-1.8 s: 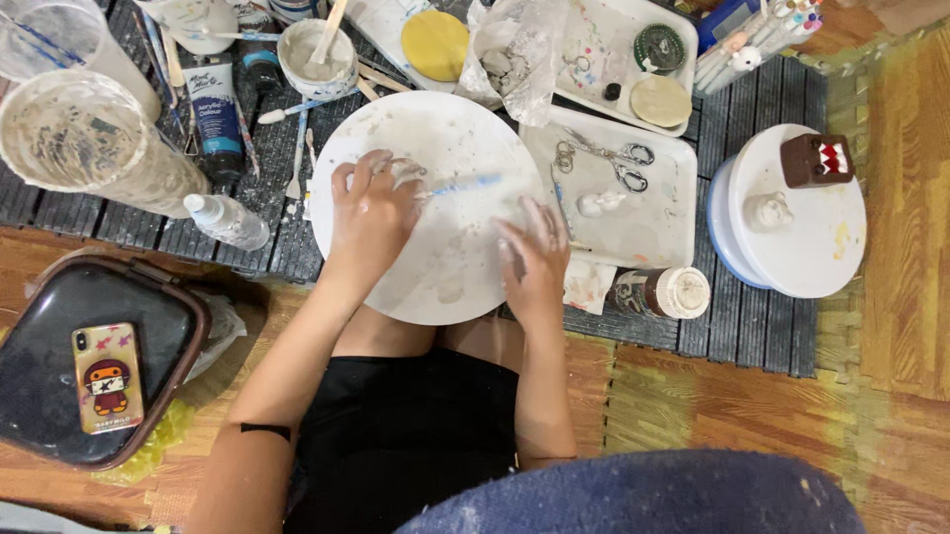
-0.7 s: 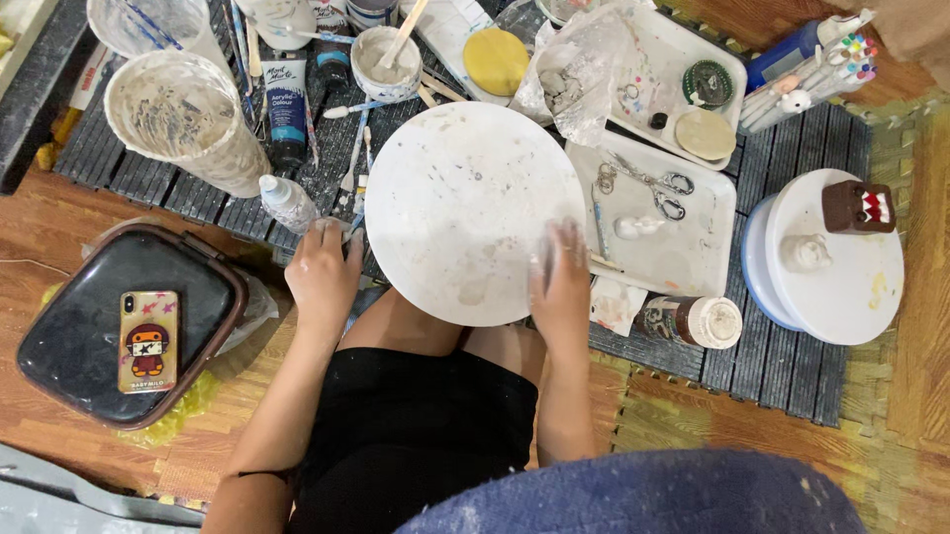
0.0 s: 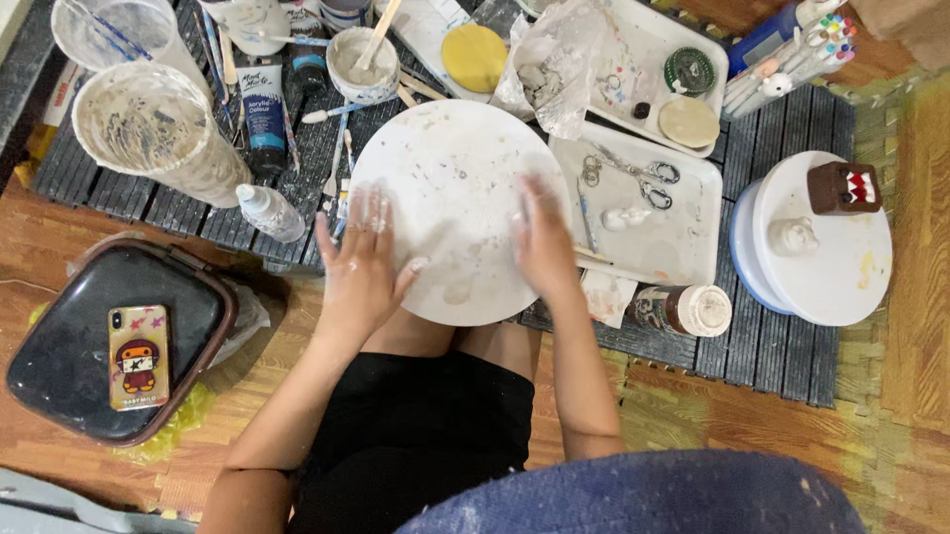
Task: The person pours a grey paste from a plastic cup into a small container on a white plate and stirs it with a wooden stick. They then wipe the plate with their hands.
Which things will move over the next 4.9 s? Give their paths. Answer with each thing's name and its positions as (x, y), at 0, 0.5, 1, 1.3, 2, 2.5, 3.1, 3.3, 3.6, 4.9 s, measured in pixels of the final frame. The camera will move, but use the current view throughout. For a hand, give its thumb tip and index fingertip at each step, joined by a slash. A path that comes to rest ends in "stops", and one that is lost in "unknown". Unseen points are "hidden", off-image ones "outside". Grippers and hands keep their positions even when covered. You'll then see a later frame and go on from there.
round white turntable plate: (460, 212) (458, 211) (455, 208) (458, 214) (453, 212) (454, 219) (432, 220) stops
blue sculpting tool with white tips: (338, 227) (338, 227) (338, 227) (338, 227) (335, 225) (333, 224) (305, 219) (297, 218) (275, 204) hidden
flat wooden modelling stick: (420, 88) (420, 88) (420, 88) (420, 88) (420, 88) (420, 88) (420, 88) (420, 88) (420, 88) (444, 92)
left hand: (424, 261)/(383, 199) (454, 250)/(427, 183) (446, 251)/(447, 199) (452, 248)/(423, 176) (376, 243)/(390, 188) (345, 240)/(328, 222) (329, 242)/(312, 252) (331, 244)/(310, 244) (333, 255)/(320, 238) (400, 137)/(346, 80)
right hand: (512, 219)/(516, 179) (484, 232)/(474, 192) (487, 233)/(480, 189) (499, 226)/(506, 177) (494, 233)/(494, 198) (504, 237)/(496, 233) (391, 198)/(381, 181) (368, 139)/(369, 129) (388, 127)/(382, 113) (484, 90)/(478, 87)

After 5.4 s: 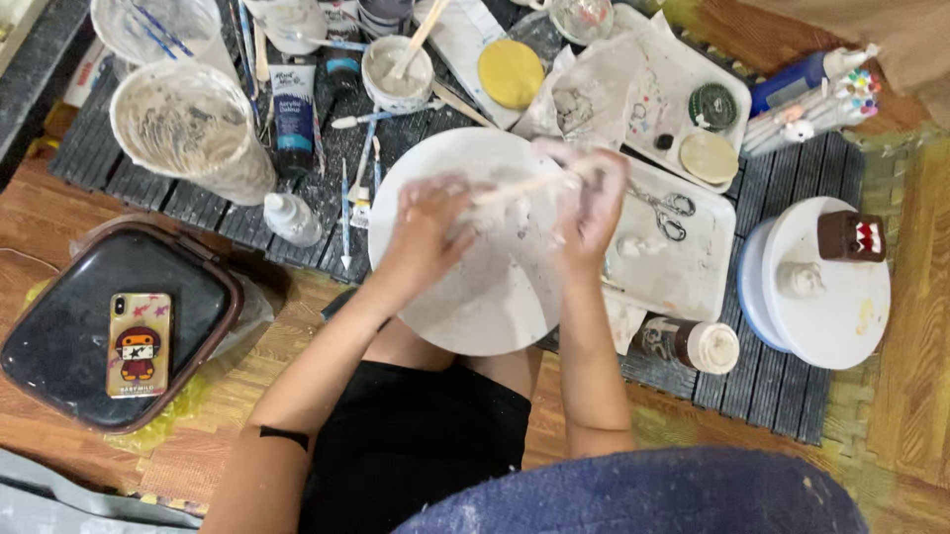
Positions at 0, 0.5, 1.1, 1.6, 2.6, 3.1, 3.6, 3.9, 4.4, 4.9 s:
round white turntable plate: (478, 240) (487, 257) (493, 251) (487, 246) (491, 249) (489, 247) (487, 251) (493, 253) (482, 249) (485, 242)
flat wooden modelling stick: (522, 187) (553, 233) (521, 272) (522, 264) (521, 285) (511, 183) (522, 240) (493, 157) (497, 263) (487, 240)
left hand: (473, 237)/(477, 189) (436, 252)/(414, 204) (398, 245)/(391, 195) (395, 236)/(369, 193) (401, 233)/(371, 182) (400, 230)/(374, 180) (398, 232)/(378, 184) (381, 223)/(381, 190) (336, 216)/(374, 189) (327, 201)/(374, 170)
right hand: (564, 188)/(571, 173) (560, 240)/(551, 218) (542, 255)/(525, 233) (522, 264)/(504, 235) (518, 296)/(488, 277) (484, 198)/(464, 184) (506, 250)/(480, 229) (466, 168)/(453, 153) (494, 266)/(464, 253) (462, 261)/(435, 244)

